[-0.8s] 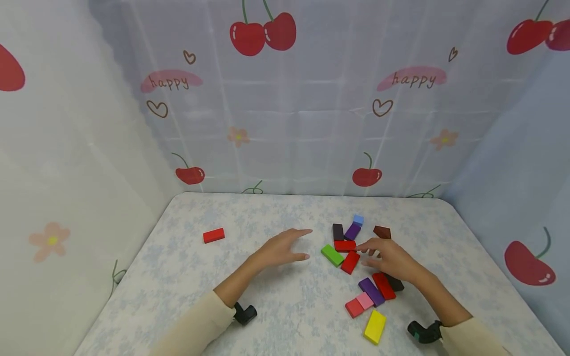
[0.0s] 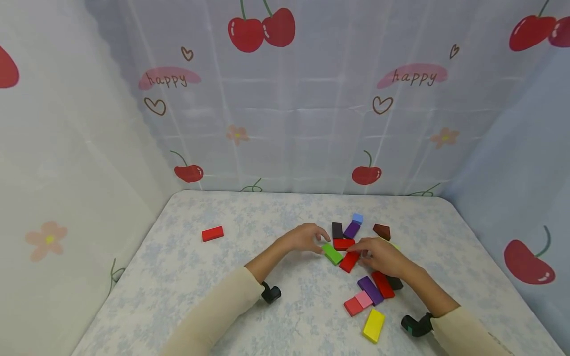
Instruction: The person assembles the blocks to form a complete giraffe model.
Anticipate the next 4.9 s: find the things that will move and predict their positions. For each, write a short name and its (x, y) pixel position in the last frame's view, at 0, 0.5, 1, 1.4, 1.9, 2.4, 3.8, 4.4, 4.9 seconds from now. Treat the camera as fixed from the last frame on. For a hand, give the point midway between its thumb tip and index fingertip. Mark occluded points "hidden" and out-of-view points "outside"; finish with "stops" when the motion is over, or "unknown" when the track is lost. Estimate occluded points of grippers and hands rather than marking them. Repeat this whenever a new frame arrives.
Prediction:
green rectangular block: (332, 254) (329, 255) (302, 250) (280, 257) (270, 263) stops
red rectangular block: (349, 261) (350, 263) (346, 264) (326, 275) (295, 285) (281, 282) (270, 276) stops
left hand: (329, 249) (326, 254) (300, 252) (276, 259) (267, 266) (263, 265) (262, 259) stops
right hand: (355, 257) (356, 261) (355, 267) (336, 278) (304, 288) (290, 284) (278, 279) (275, 277) (280, 278)

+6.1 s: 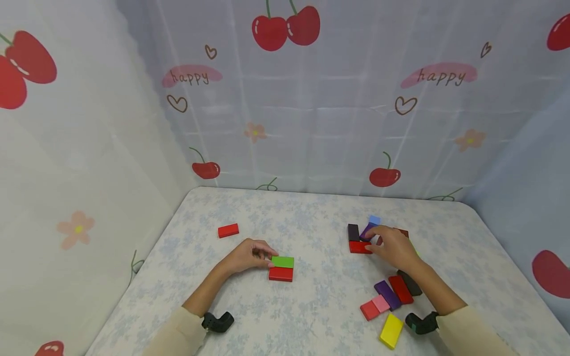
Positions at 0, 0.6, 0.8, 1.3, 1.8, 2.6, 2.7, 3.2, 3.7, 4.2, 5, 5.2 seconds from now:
red rectangular block: (360, 247) (359, 248) (359, 247) (349, 250) (328, 262) (307, 264) stops
right hand: (368, 244) (365, 249) (365, 251) (355, 253) (333, 264) (313, 268) (312, 268) (309, 267) (313, 263) (353, 255) (412, 278) (414, 284)

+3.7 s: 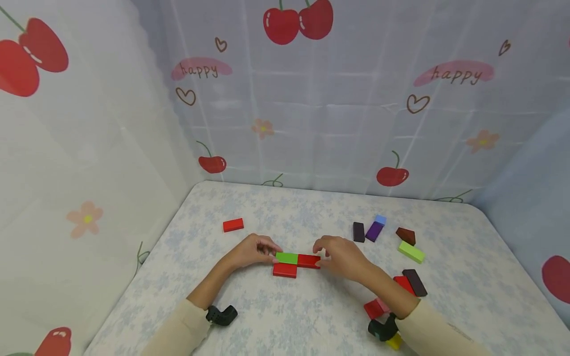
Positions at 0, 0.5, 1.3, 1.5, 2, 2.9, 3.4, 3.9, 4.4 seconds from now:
dark brown rectangular block: (415, 282) (415, 282) (415, 282) (415, 282) (418, 281) (394, 269) (349, 274) (323, 281) (316, 278)
right hand: (318, 261) (359, 254) (419, 280) (420, 286) (423, 287) (400, 275) (356, 280) (330, 284) (324, 282)

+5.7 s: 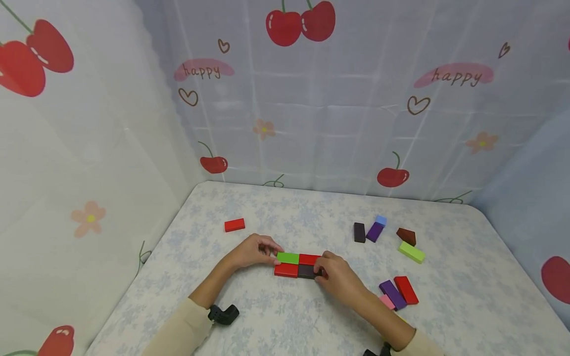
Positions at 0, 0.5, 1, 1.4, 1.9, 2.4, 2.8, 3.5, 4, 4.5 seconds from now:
red rectangular block: (406, 290) (406, 290) (406, 290) (406, 290) (407, 289) (410, 285) (393, 281) (344, 292) (308, 297) (291, 297)
right hand: (318, 278) (344, 276) (404, 280) (411, 292) (410, 294) (411, 290) (393, 286) (344, 298) (309, 302) (293, 303)

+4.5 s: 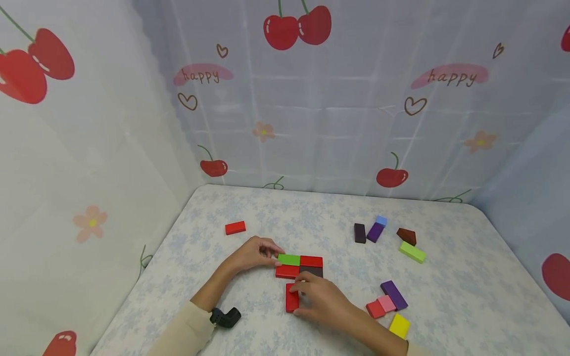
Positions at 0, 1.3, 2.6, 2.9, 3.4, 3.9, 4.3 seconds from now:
red rectangular block: (292, 298) (280, 289) stops
right hand: (294, 305) (283, 297) (335, 278) (366, 277) (397, 288) (395, 299) (395, 298)

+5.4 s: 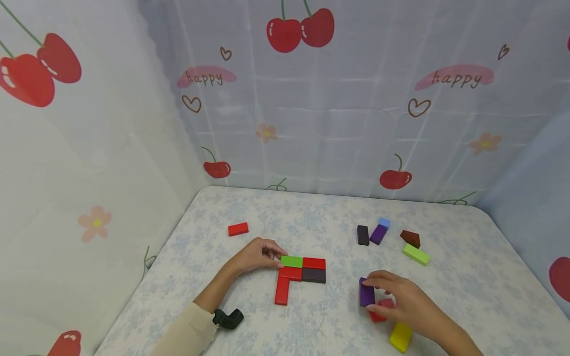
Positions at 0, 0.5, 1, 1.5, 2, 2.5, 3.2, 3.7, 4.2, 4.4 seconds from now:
purple rectangular block: (367, 293) (339, 303) (328, 304) (327, 304) (322, 298) (320, 294) stops
right hand: (366, 297) (339, 310) (328, 311) (333, 314) (326, 306) (325, 303) (324, 303) (349, 293) (388, 303) (388, 311)

